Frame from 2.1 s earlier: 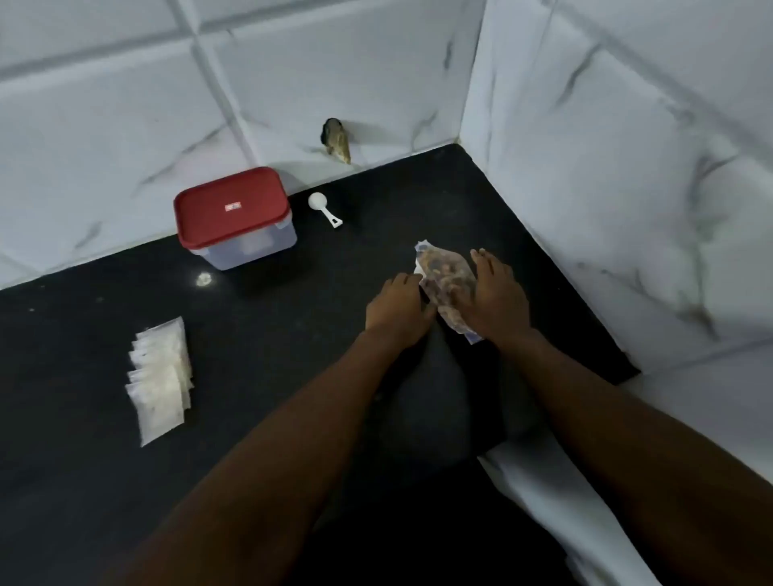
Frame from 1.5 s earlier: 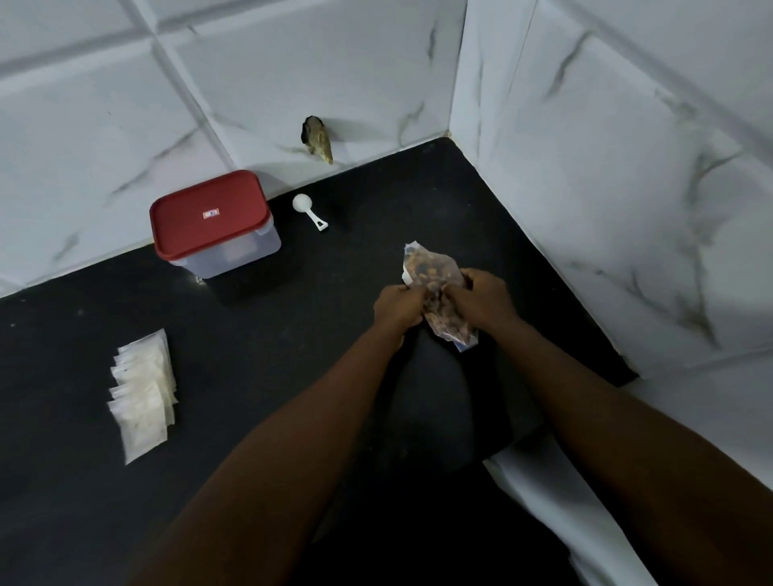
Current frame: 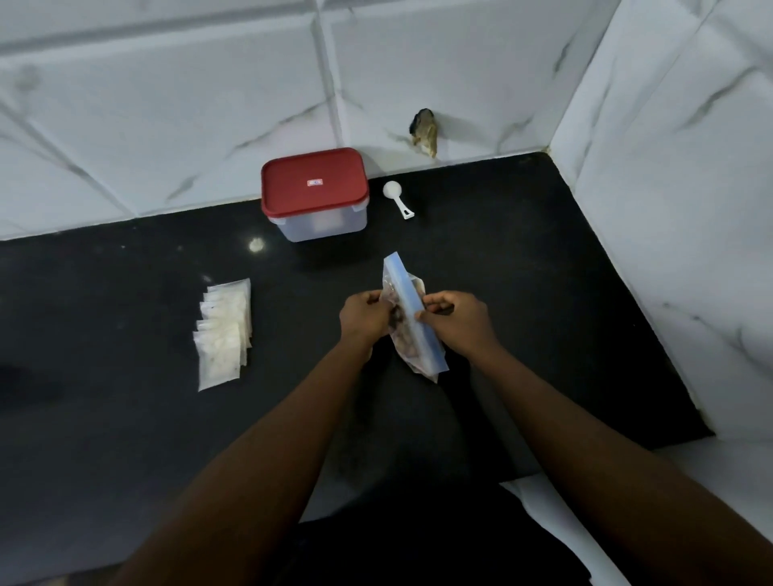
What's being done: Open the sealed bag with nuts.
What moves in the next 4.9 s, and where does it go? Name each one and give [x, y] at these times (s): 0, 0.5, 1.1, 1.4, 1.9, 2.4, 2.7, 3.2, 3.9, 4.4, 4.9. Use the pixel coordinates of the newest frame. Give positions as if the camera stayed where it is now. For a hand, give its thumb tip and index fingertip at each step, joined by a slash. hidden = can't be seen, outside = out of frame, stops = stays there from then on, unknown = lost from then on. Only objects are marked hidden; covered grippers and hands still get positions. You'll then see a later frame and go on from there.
clear zip bag of nuts with blue seal: [412, 320] [343, 334] [339, 339] [337, 334] [335, 334] [330, 330] [331, 330] [333, 316] [341, 311] [348, 312] [355, 321]
left hand: [389, 302]/[389, 296] [318, 319]/[325, 310] [322, 306]/[324, 310] [313, 318]/[321, 313] [312, 288]/[322, 297] [309, 284]/[324, 292] [307, 278]/[322, 288] [301, 282]/[320, 282] [290, 284]/[305, 292] [294, 299]/[314, 295] [307, 305]/[322, 304]
right hand: [419, 313]/[424, 302] [344, 330]/[350, 319] [330, 321]/[327, 309] [334, 325]/[330, 325] [316, 305]/[322, 280] [312, 291]/[324, 277] [318, 288]/[321, 280] [349, 274]/[342, 272] [378, 270]/[381, 276] [392, 276]/[382, 281] [389, 288]/[379, 295]

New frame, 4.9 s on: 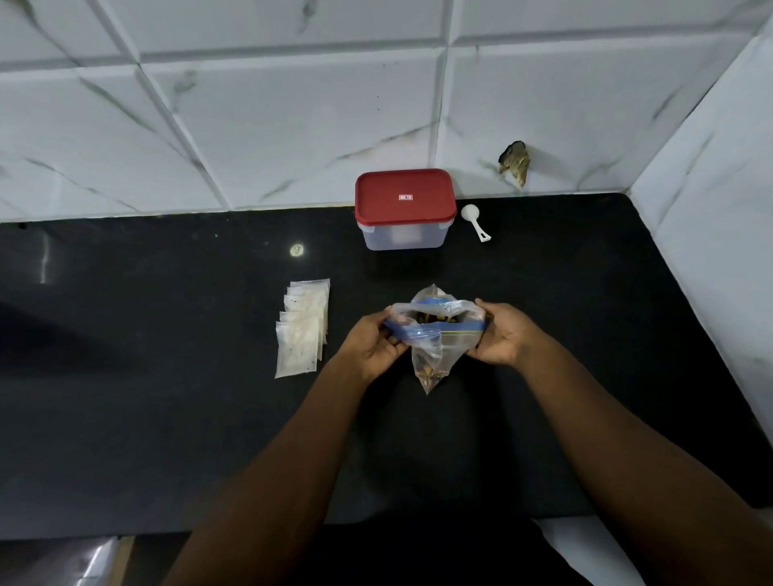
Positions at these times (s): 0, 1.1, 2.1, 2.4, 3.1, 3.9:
clear zip bag of nuts with blue seal: [435, 332] [438, 328] [441, 341] [443, 335] [442, 335] [451, 325]
left hand: [394, 311]/[404, 311] [396, 335]/[412, 323] [413, 311]/[415, 314] [411, 304]/[420, 310] [408, 314]/[395, 334] [403, 331]/[418, 325]
right hand: [472, 305]/[458, 311] [482, 332]/[464, 325] [469, 303]/[471, 316] [463, 301]/[459, 314] [473, 314]/[488, 332] [498, 341]/[481, 333]

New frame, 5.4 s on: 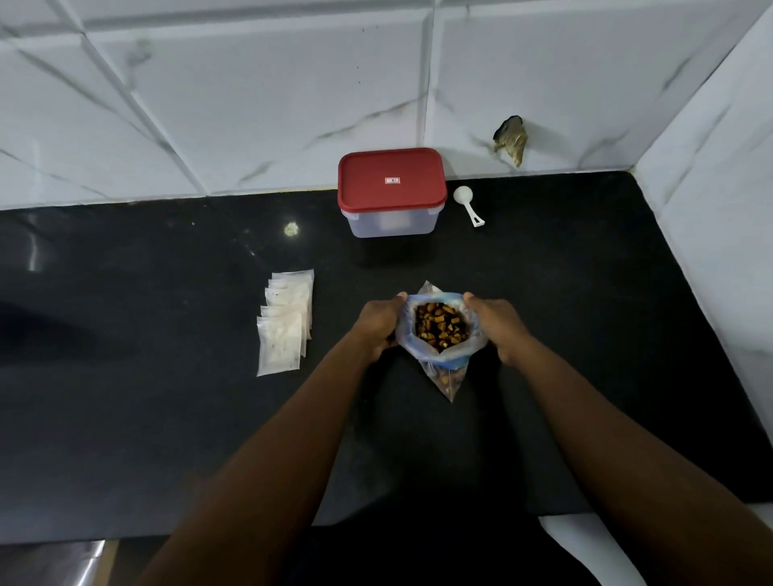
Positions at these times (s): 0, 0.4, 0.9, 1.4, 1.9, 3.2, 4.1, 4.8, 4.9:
clear zip bag of nuts with blue seal: [442, 332] [444, 331] [439, 324] [438, 328] [440, 328] [444, 333] [446, 334] [480, 333] [498, 332]
left hand: [405, 296]/[412, 306] [416, 332]/[401, 339] [410, 332]/[412, 332] [425, 345]/[416, 359] [431, 360]/[432, 353] [426, 289]/[429, 292] [415, 323]/[444, 317] [453, 312]/[460, 308] [476, 310]/[479, 307]
right hand: [465, 294]/[461, 310] [470, 326]/[484, 331] [475, 328]/[469, 334] [460, 331]/[472, 348] [469, 352]/[463, 350] [470, 296]/[466, 298] [483, 307]/[451, 312] [540, 304]/[497, 299] [564, 305]/[517, 299]

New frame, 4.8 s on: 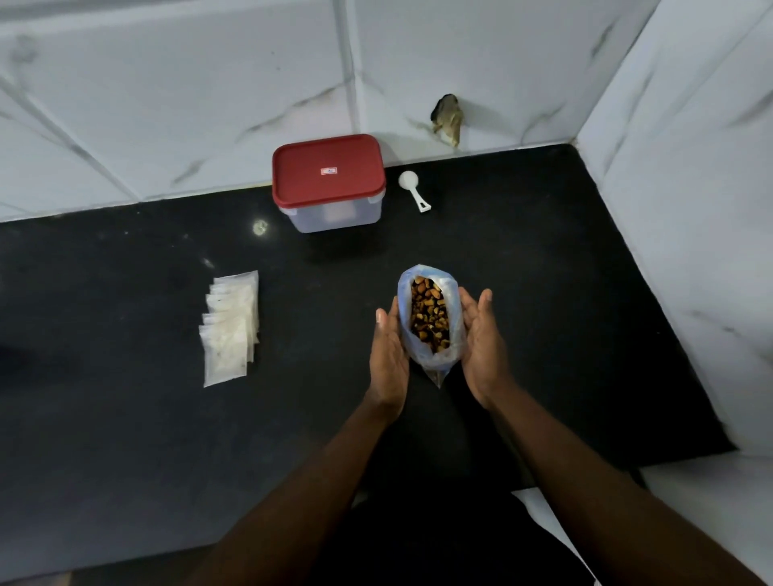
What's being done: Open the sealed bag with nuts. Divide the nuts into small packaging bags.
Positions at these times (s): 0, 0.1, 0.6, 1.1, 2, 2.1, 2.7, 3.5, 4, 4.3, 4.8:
clear zip bag of nuts with blue seal: [431, 320] [449, 317] [509, 309] [515, 301] [528, 295] stops
small clear packaging bag: [225, 353] [225, 353] [225, 353] [225, 353] [225, 353] [225, 353] [225, 353] [229, 345] [229, 341] [224, 336] [259, 335]
left hand: [392, 304]/[407, 298] [415, 300]/[425, 294] [489, 282]/[486, 282] [494, 284]/[502, 279] [398, 269]/[404, 270] [386, 277]/[391, 276] [339, 344]/[323, 324] [219, 348]/[205, 338] [222, 351]/[203, 340] [228, 344]/[203, 332] [228, 335]/[241, 328]
right hand: [480, 287]/[441, 285] [504, 286]/[461, 283] [570, 281]/[525, 279] [578, 267]/[534, 274] [472, 265]/[468, 248] [437, 277]/[436, 259] [360, 324]/[364, 301] [254, 339]/[253, 336] [237, 348]/[249, 323] [229, 332]/[250, 314] [273, 333]/[293, 313]

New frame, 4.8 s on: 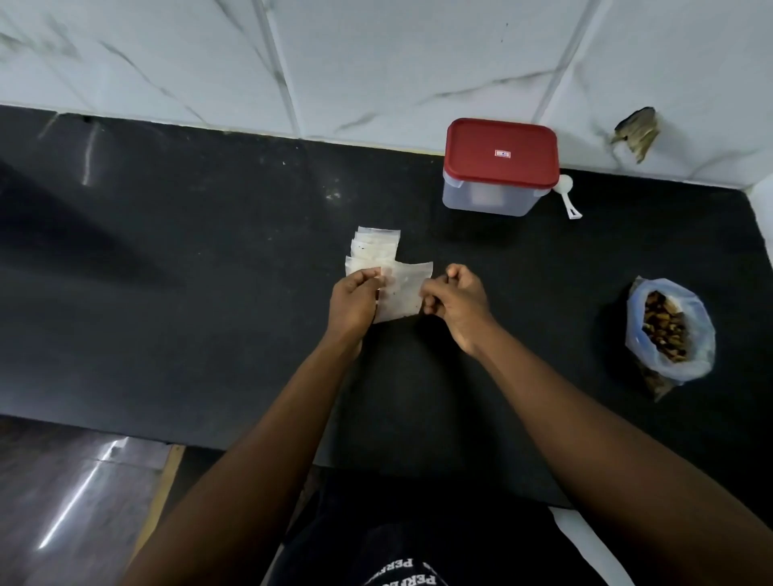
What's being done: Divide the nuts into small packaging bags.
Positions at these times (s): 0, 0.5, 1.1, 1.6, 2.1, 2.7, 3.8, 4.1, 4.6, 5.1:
small clear packaging bag: [402, 290] [448, 289] [516, 287] [559, 303] [573, 304] [579, 305] [574, 317] [568, 318] [556, 310] [553, 298]
left hand: [377, 282]/[390, 278] [431, 267]/[430, 254] [554, 317]/[517, 257] [581, 333]/[573, 272] [590, 335]/[595, 286] [612, 322]/[605, 286] [604, 337]/[603, 299] [597, 333]/[590, 298] [591, 336]/[568, 293] [586, 312]/[568, 277]
right hand: [420, 292]/[444, 278] [475, 281]/[471, 274] [541, 296]/[539, 288] [576, 301]/[575, 287] [586, 300]/[574, 288] [582, 301]/[574, 291] [567, 312]/[561, 299] [575, 321]/[575, 301] [582, 308]/[580, 298] [585, 282]/[587, 276]

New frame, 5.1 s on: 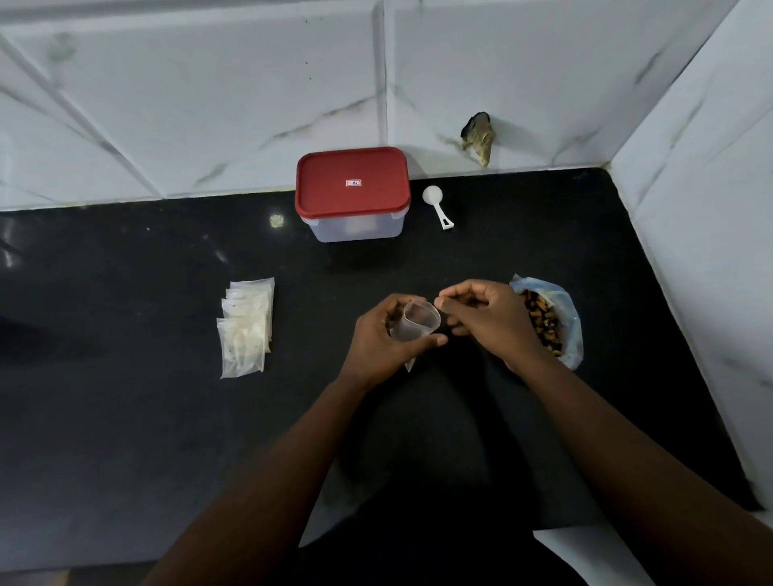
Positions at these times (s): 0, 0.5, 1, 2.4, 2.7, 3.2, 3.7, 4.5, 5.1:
small clear packaging bag: [415, 324] [418, 279] [421, 261] [504, 351] [496, 353] [498, 351] [498, 351] [499, 332] [497, 331]
white plastic measuring spoon: [437, 205] [437, 205] [438, 204] [572, 323] [567, 324] [552, 329] [550, 329] [569, 315] [529, 336]
left hand: [442, 335]/[424, 300] [444, 289]/[423, 258] [445, 272]/[428, 241] [527, 369]/[517, 334] [518, 374]/[507, 332] [516, 372]/[509, 335] [515, 371]/[510, 335] [518, 348]/[511, 313] [514, 347]/[509, 312]
right hand: [439, 303]/[442, 295] [443, 242]/[448, 230] [437, 226]/[450, 213] [582, 341]/[587, 335] [573, 342]/[576, 339] [557, 339]/[558, 334] [557, 336]/[558, 331] [587, 332]/[577, 334] [552, 354]/[550, 341]

